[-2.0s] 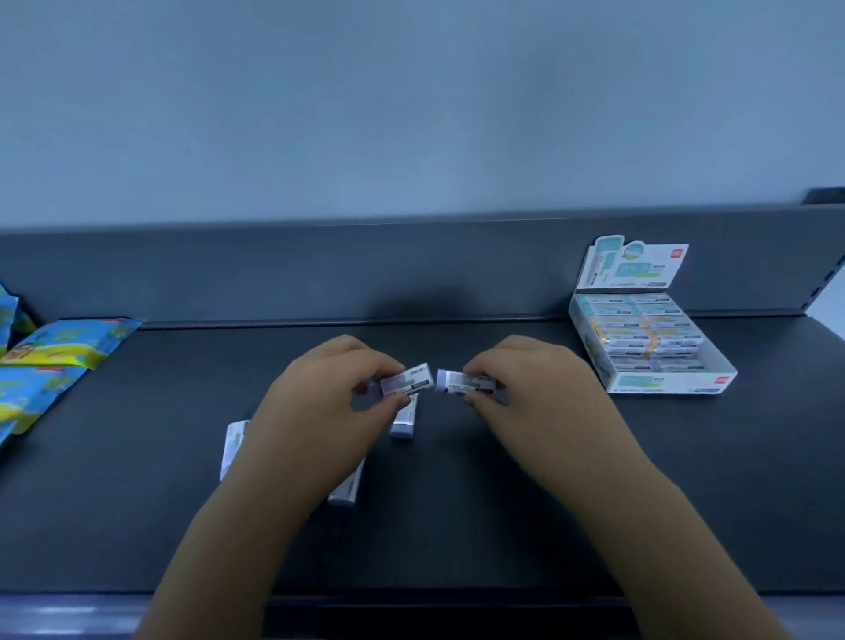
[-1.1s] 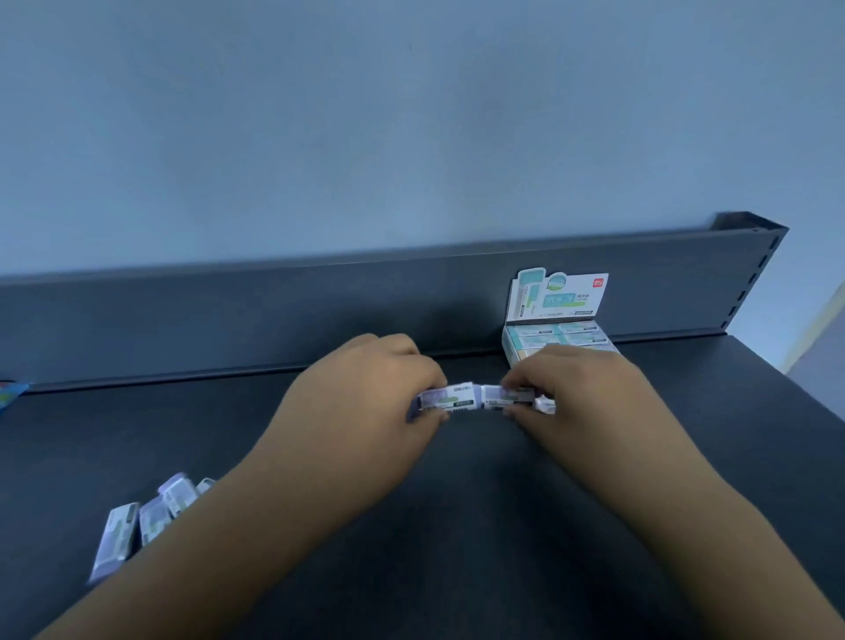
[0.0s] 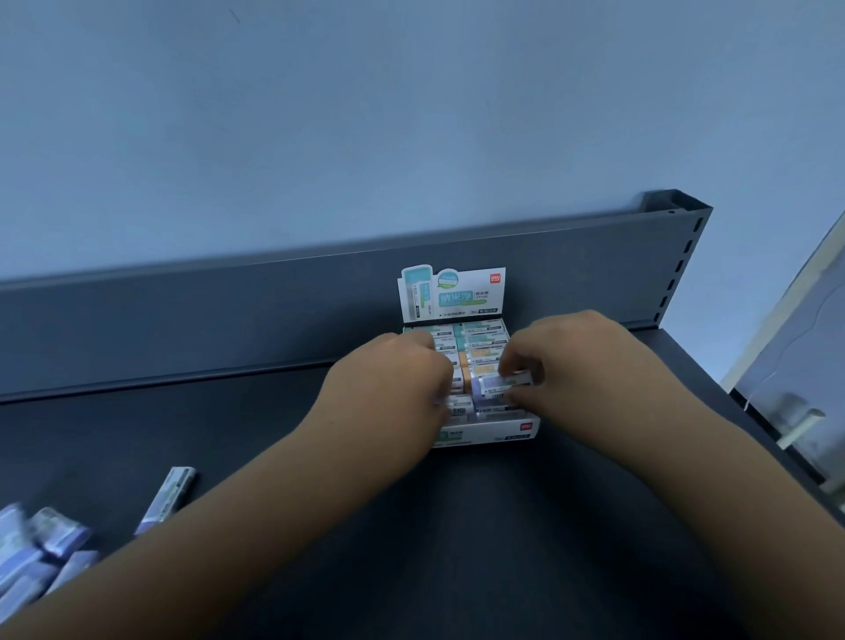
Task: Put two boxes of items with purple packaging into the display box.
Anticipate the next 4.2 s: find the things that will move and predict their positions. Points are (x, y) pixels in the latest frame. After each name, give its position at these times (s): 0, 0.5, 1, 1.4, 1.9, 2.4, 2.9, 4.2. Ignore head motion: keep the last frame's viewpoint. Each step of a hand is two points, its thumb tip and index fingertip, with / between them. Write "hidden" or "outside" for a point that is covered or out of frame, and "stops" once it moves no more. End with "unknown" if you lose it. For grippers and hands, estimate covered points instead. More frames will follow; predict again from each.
purple-and-white eraser: (456, 405) (453, 404) (453, 405) (455, 405) (452, 404) (425, 416) (392, 430) (392, 430)
purple-and-white eraser: (502, 385) (501, 387) (498, 390) (487, 399) (482, 401) (494, 400) stops
purple-and-white eraser: (12, 533) (12, 533) (12, 533) (12, 533) (12, 533) (12, 533) (12, 533) (22, 518)
left hand: (442, 390)/(438, 387) (433, 387)/(432, 390) (436, 385)/(432, 385) (443, 387)/(448, 391) (477, 452)/(442, 418) (343, 388)/(317, 366) (175, 489)/(201, 429) outside
right hand: (504, 384)/(499, 368) (508, 378)/(498, 364) (502, 382)/(493, 367) (503, 391)/(515, 389) (475, 394)/(500, 396) (387, 393)/(419, 357) (202, 480)/(267, 409) outside

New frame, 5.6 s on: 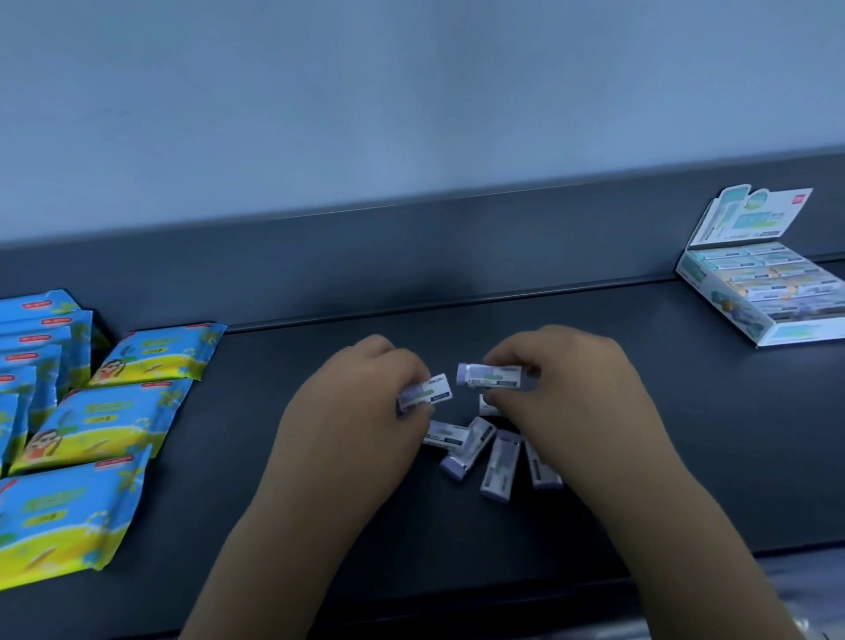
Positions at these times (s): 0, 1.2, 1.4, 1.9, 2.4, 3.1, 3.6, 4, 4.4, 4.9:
purple-and-white eraser: (422, 393) (710, 377) (745, 367) outside (825, 298) (785, 294) (789, 295) (787, 297) stops
purple-and-white eraser: (491, 376) (758, 353) (788, 334) outside outside outside (834, 290) stops
left hand: (419, 401)/(423, 393) (728, 384)/(717, 373) (757, 374)/(748, 364) outside (841, 300)/(823, 290) (797, 293)/(785, 280) (793, 284)/(764, 293) (786, 283)/(761, 294) (791, 291)/(772, 299) (785, 297)/(769, 297)
right hand: (503, 386)/(489, 373) (775, 371)/(773, 352) (810, 358)/(812, 330) outside outside outside outside/(840, 286) (833, 298)/(827, 290) outside/(826, 298) outside/(837, 310)

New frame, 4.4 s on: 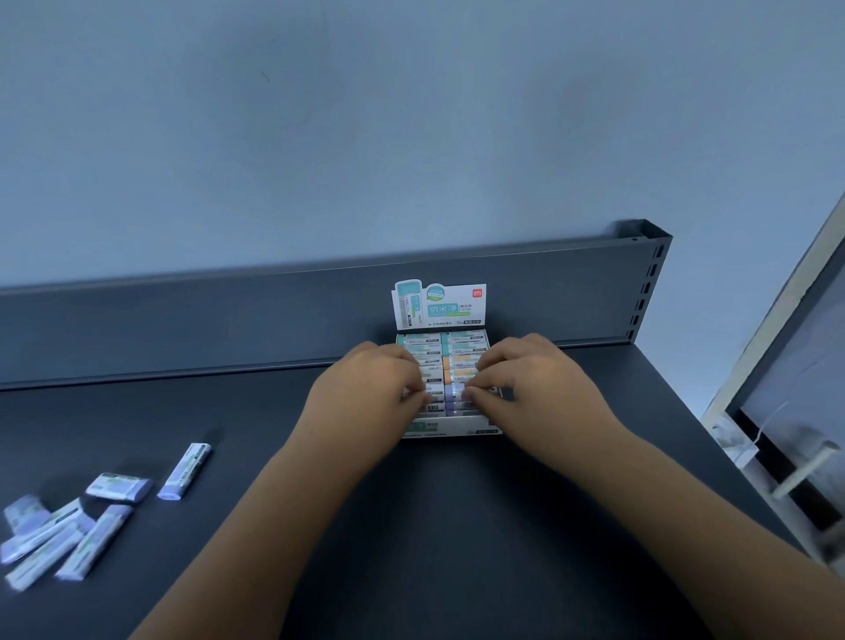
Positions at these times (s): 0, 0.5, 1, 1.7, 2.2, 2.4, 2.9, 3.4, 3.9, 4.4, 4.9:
purple-and-white eraser: (26, 515) (26, 515) (26, 515) (26, 515) (26, 515) (26, 515) (26, 515) (26, 515) (30, 512) (33, 510) (41, 478)
purple-and-white eraser: (118, 487) (118, 487) (118, 487) (118, 487) (118, 487) (118, 487) (118, 487) (118, 487) (118, 487) (117, 483) (126, 463)
left hand: (425, 385)/(420, 390) (424, 390)/(424, 388) (431, 391)/(425, 394) (452, 394)/(422, 393) (420, 407)/(384, 384) (389, 436)/(357, 405) (244, 460)/(249, 422) (156, 474)/(182, 445) outside/(85, 441) (18, 500)/(48, 498) (26, 479)/(42, 483)
right hand: (463, 389)/(467, 392) (469, 388)/(476, 405) (467, 399)/(474, 408) (460, 414)/(468, 401) (435, 405)/(442, 349) (414, 424)/(427, 370) (266, 454)/(298, 389) (195, 474)/(230, 414) (106, 471)/(145, 439) (115, 479)/(94, 464) (90, 468)/(108, 436)

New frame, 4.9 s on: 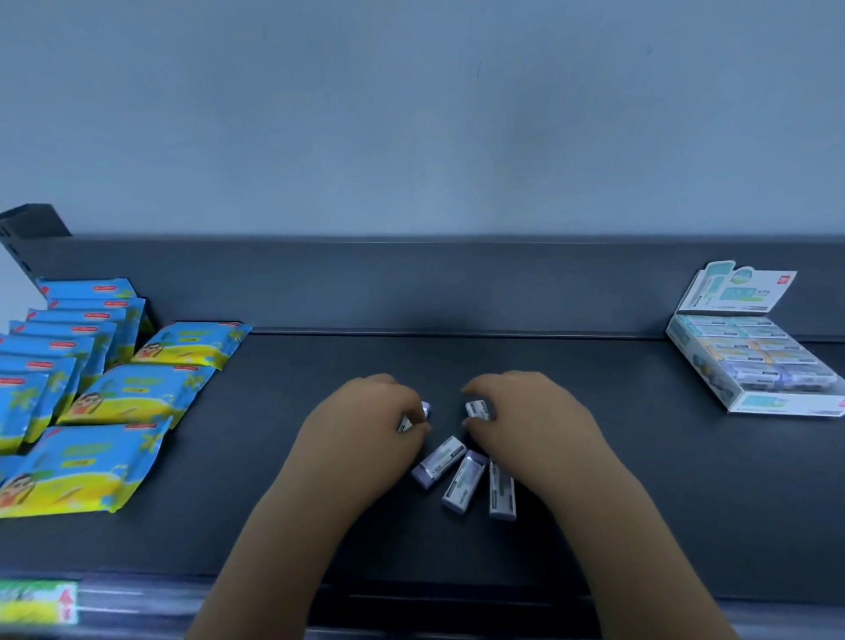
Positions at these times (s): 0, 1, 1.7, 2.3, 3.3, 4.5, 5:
purple-and-white eraser: (413, 416) (419, 418) (435, 404) (564, 383) (704, 420) (807, 403) (728, 352)
purple-and-white eraser: (477, 410) (473, 429) (515, 409) (630, 395) (737, 422) outside (836, 377)
left hand: (418, 414)/(421, 420) (424, 418)/(427, 406) (437, 401)/(444, 391) (569, 392)/(573, 372) (703, 432)/(703, 410) (831, 414)/(820, 394) (745, 377)/(742, 348)
right hand: (470, 410)/(461, 384) (501, 417)/(469, 405) (528, 403)/(523, 402) (645, 404)/(638, 392) (750, 442)/(747, 414) outside outside/(837, 366)

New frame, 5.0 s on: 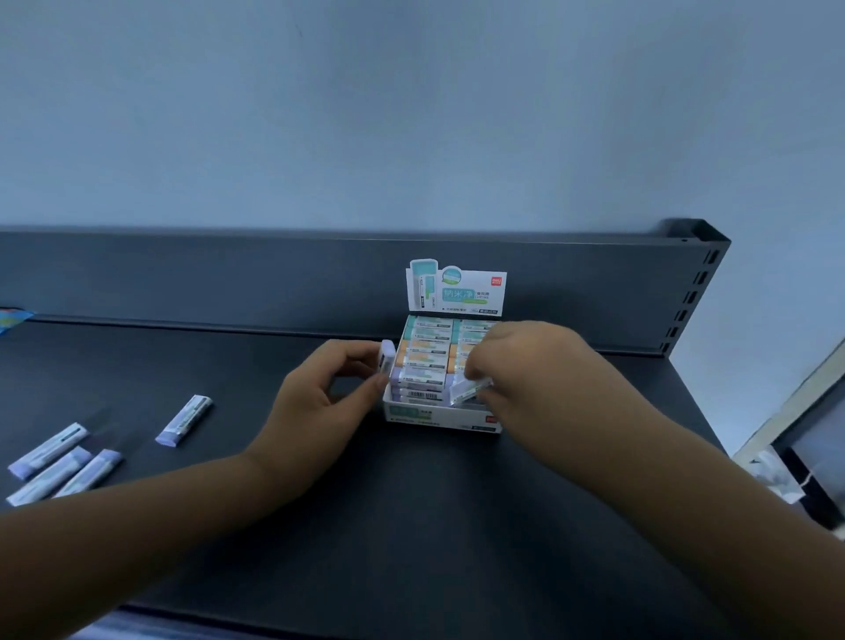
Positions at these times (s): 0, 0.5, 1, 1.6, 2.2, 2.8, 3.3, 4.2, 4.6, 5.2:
purple-and-white eraser: (385, 356) (388, 360) (403, 379) hidden hidden hidden hidden hidden hidden hidden
purple-and-white eraser: (470, 388) hidden hidden (468, 386) (459, 403) hidden hidden hidden hidden hidden
left hand: (383, 383)/(387, 352) (382, 382)/(386, 357) (398, 394)/(407, 357) (420, 428)/(429, 405) (420, 425)/(422, 404) (420, 439)/(436, 397) (417, 423)/(425, 393) (310, 399)/(287, 377) (165, 406)/(170, 393) (64, 440)/(71, 408)
right hand: (482, 377)/(468, 376) (447, 394)/(449, 406) (436, 395)/(443, 385) (476, 384)/(471, 366) (478, 386)/(488, 399) (441, 417)/(461, 406) (440, 410)/(452, 387) (343, 391)/(377, 370) (208, 419)/(258, 383) (43, 447)/(65, 458)

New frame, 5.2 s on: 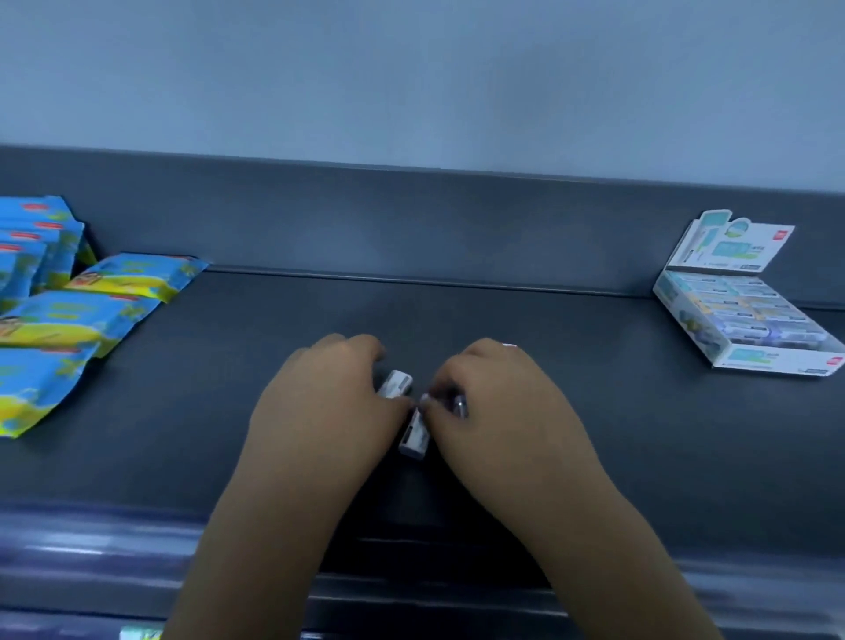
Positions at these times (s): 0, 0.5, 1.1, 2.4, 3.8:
purple-and-white eraser: (393, 387) (385, 388) (420, 345) outside (757, 364)
purple-and-white eraser: (417, 431) (415, 416) (493, 368) outside outside
purple-and-white eraser: (458, 408) (459, 410) (493, 410) stops
left hand: (414, 387)/(388, 356) (383, 386)/(375, 386) (410, 354)/(417, 341) outside (771, 375)/(779, 352)
right hand: (427, 390)/(436, 404) (393, 409)/(431, 419) (483, 378)/(486, 383) outside outside

